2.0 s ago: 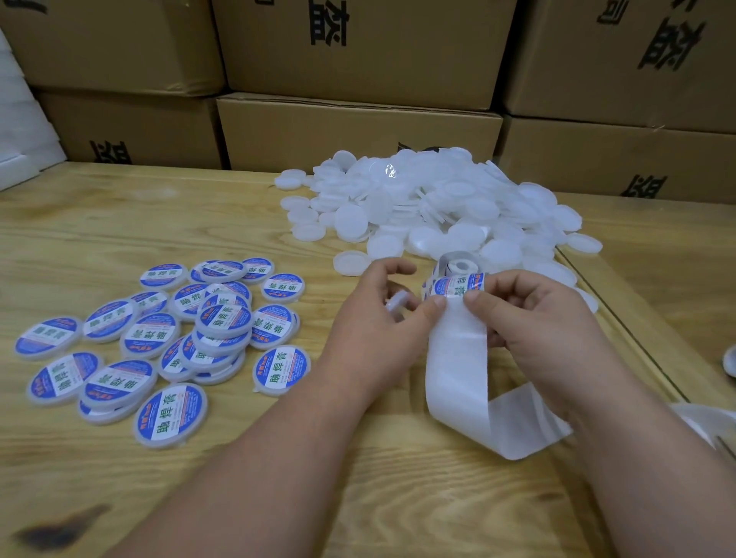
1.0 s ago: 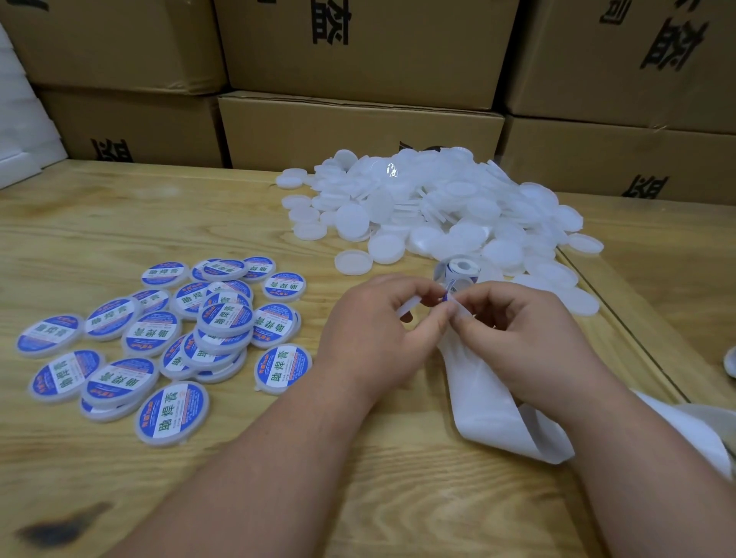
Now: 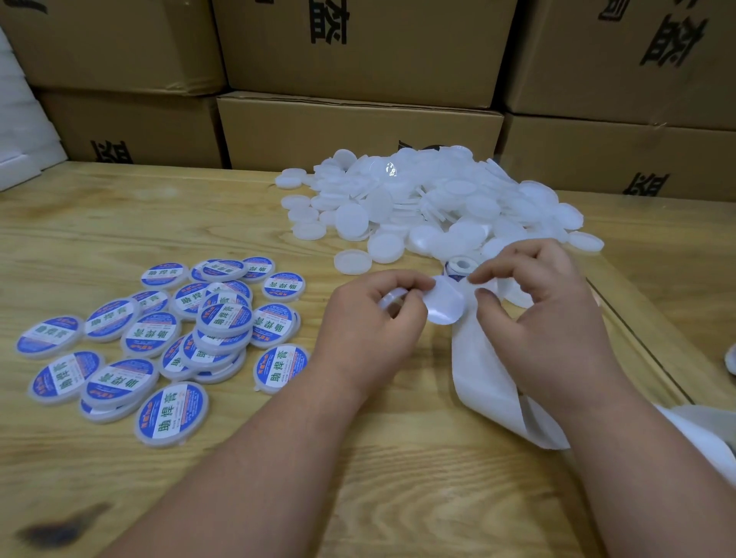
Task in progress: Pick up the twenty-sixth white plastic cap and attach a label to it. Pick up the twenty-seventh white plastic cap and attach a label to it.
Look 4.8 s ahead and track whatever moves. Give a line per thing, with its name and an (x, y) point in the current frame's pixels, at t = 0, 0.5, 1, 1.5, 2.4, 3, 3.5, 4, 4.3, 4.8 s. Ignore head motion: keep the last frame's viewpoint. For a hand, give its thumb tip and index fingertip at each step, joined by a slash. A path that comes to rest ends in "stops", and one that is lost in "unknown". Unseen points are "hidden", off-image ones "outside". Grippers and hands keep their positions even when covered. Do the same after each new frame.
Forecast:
white plastic cap: (392, 298) (398, 293) (404, 287) (420, 295) (416, 295) (376, 280) (265, 274) (259, 289) (256, 298) (256, 298)
round blue and white label: (443, 300) (446, 279) (447, 263) (425, 295) (418, 295) (377, 280) (267, 274) (260, 289) (256, 297) (256, 297)
left hand: (413, 294)/(437, 287) (407, 274)/(436, 273) (383, 266)/(417, 251) (414, 283)/(433, 262) (431, 281)/(432, 260) (392, 247)/(385, 243) (272, 238)/(273, 240) (344, 256)/(349, 252) (434, 327)/(442, 280) (413, 279)/(394, 239)
right hand: (478, 297)/(467, 280) (464, 294)/(460, 290) (468, 282)/(505, 236) (445, 300)/(470, 271) (446, 296)/(466, 270) (517, 270)/(509, 274) (510, 295)/(498, 264) (498, 279)/(497, 282) (465, 289)/(470, 289) (475, 291)/(469, 284)

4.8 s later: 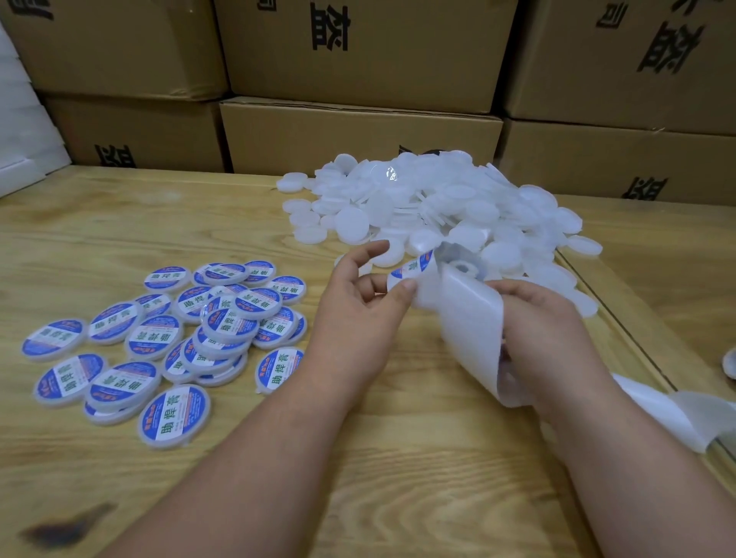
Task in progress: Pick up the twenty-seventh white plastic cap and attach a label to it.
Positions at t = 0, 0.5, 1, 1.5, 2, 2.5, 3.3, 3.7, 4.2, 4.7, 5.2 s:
white plastic cap: (351, 265) (351, 265) (365, 264) (378, 270) (356, 313) (404, 310) (377, 297) (358, 287) (375, 295) (386, 310) (396, 293)
round blue and white label: hidden (449, 297) (453, 308) (452, 307) (434, 306) (431, 305) (409, 292) (401, 284) (422, 301) (444, 269) (418, 294)
left hand: (413, 284)/(394, 244) (449, 317)/(435, 263) (367, 288)/(358, 266) (379, 273)/(372, 293) (345, 269)/(366, 283) (437, 315)/(436, 292) (397, 295)/(413, 269) (373, 295)/(396, 276) (390, 305)/(417, 294) (373, 286)/(394, 262) (380, 269)/(409, 261)
right hand: (474, 295)/(468, 288) (460, 288)/(460, 293) (465, 312)/(458, 320) (465, 310)/(460, 322) (454, 302)/(452, 323) (438, 303)/(434, 317) (454, 318)/(438, 295) (461, 301)/(460, 279) (446, 308)/(436, 300) (463, 290)/(465, 287) (438, 299)/(467, 266)

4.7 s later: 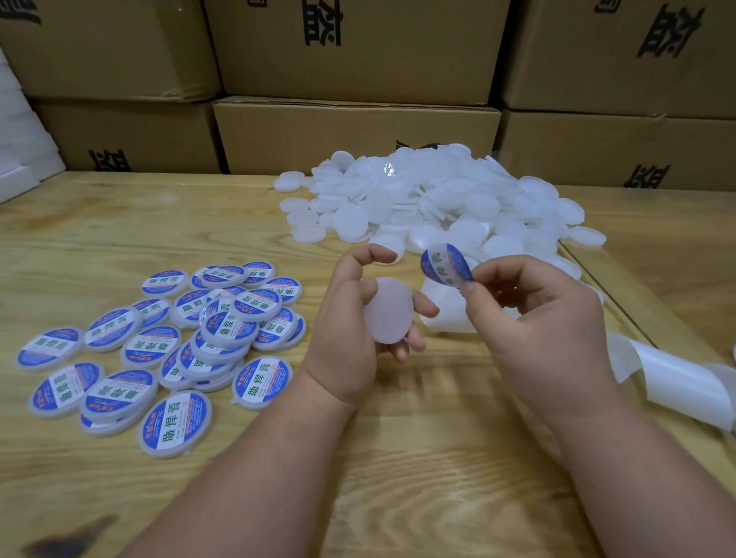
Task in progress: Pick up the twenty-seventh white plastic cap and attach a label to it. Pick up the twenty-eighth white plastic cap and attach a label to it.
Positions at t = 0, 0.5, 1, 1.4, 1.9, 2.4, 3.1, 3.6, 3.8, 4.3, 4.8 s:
white plastic cap: (388, 309) (398, 291) (411, 300) (415, 302) (405, 297) (372, 281) (263, 280) (230, 328) stops
round blue and white label: (446, 266) (420, 292) (415, 300) (419, 302) (406, 297) (372, 280) (284, 309) (230, 326) stops
left hand: (374, 285)/(395, 260) (381, 267)/(410, 258) (409, 280)/(427, 260) (414, 264)/(429, 261) (418, 286)/(418, 259) (397, 263)/(380, 246) (278, 256)/(285, 268) (427, 314)/(432, 277) (436, 324)/(429, 272) (406, 302)/(424, 282) (400, 253)/(390, 228)
right hand: (467, 287)/(468, 283) (441, 296)/(470, 261) (440, 301)/(459, 272) (438, 302)/(457, 273) (448, 289)/(460, 274) (531, 272)/(522, 268) (455, 312)/(451, 299) (454, 326)/(450, 329) (473, 341)/(479, 355) (478, 326)/(477, 329) (485, 303)/(483, 321)

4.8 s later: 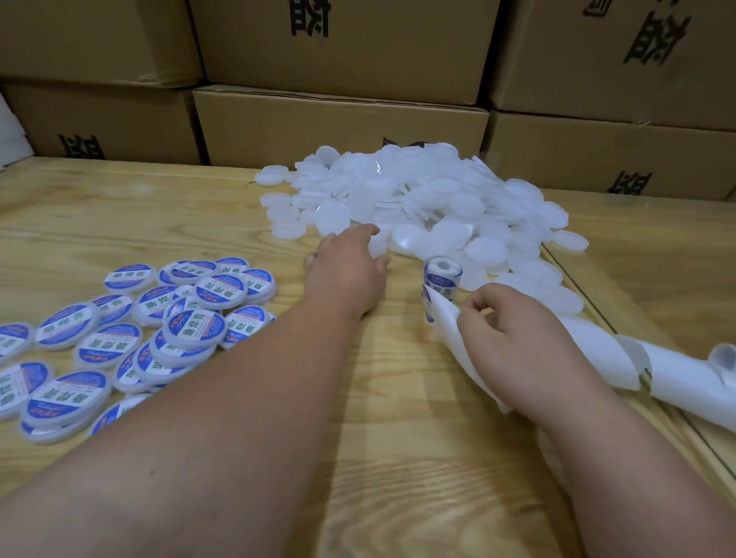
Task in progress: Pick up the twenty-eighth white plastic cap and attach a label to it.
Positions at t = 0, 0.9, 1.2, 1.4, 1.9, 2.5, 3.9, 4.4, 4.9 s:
white plastic cap: (373, 243) (342, 291) (353, 303) (372, 313) (371, 313) (373, 316) (359, 306) (371, 301) (389, 308)
label roll with backing strip: (442, 282) (439, 284) (436, 284) (432, 281) (428, 282) (429, 281) (427, 273) stops
round blue and white label: hidden (440, 323) (425, 324) (415, 319) hidden hidden (408, 284) (393, 300) (393, 307)
left hand: (381, 253)/(371, 227) (325, 255)/(357, 266) (402, 308)/(382, 291) (424, 333)/(405, 303) (418, 324)/(412, 298) (417, 322)/(416, 304) (363, 284)/(397, 285) (351, 257)/(394, 266) (375, 292)/(408, 274)
right hand: (463, 307)/(460, 325) (458, 331)/(455, 343) (437, 333)/(433, 340) (429, 337)/(420, 333) (416, 330)/(413, 335) (417, 331)/(415, 340) (430, 302)/(428, 296) (413, 305)/(446, 260) (411, 310)/(430, 275)

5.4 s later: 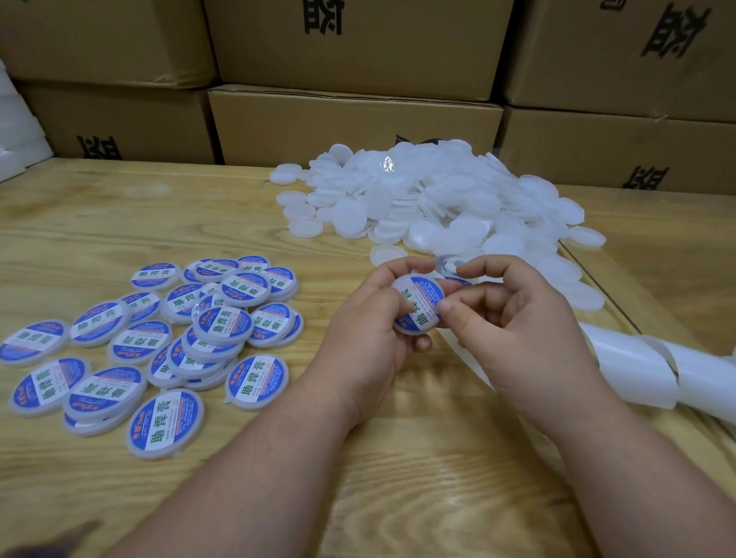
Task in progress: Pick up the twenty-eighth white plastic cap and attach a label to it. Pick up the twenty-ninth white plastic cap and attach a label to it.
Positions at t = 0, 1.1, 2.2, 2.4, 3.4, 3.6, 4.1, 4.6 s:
white plastic cap: (416, 304) (366, 288) (307, 304) (296, 306) stops
white plastic cap: (388, 254) (388, 254) (388, 254) (388, 254) (403, 302) (414, 301) (363, 289) (452, 329)
round blue and white label: (417, 303) (367, 287) (307, 302) (296, 305) stops
left hand: (409, 309)/(433, 270) (344, 238)/(372, 257) (320, 268)/(305, 241) (415, 326)/(411, 289) (429, 294)/(413, 310) (407, 292)/(406, 309) (344, 240)/(360, 253) (470, 328)/(482, 320)
right hand: (440, 300)/(455, 272) (502, 274)/(493, 286) (494, 277)/(485, 289) (495, 278)/(487, 290) (455, 299)/(464, 284) (457, 308)/(457, 293) (490, 338)/(502, 357) (486, 308)/(491, 355)

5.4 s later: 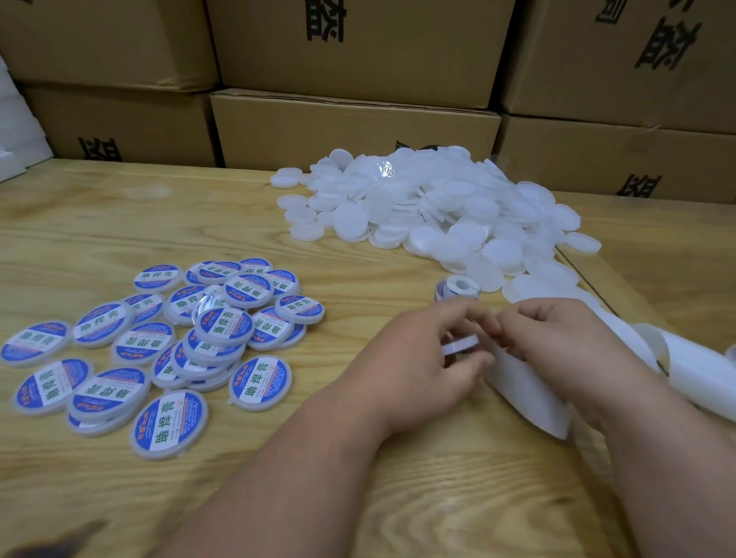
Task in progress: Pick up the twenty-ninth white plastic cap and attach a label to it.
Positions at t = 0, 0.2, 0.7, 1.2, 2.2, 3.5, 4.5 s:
white plastic cap: (459, 345) (430, 319) (424, 314) (426, 316) (397, 296) (426, 307) (405, 291)
round blue and white label: hidden hidden (456, 318) (450, 311) (444, 306) (427, 306) (404, 290)
left hand: (485, 356)/(500, 335) (465, 334)/(458, 303) (472, 333)/(454, 290) (455, 324)/(458, 291) (418, 307)/(444, 290) (419, 301)/(450, 280) (418, 317)/(428, 270)
right hand: (490, 322)/(491, 351) (460, 317)/(457, 335) (454, 334)/(455, 335) (461, 329)/(452, 330) (470, 310)/(464, 301) (454, 305)/(474, 289) (476, 283)/(476, 291)

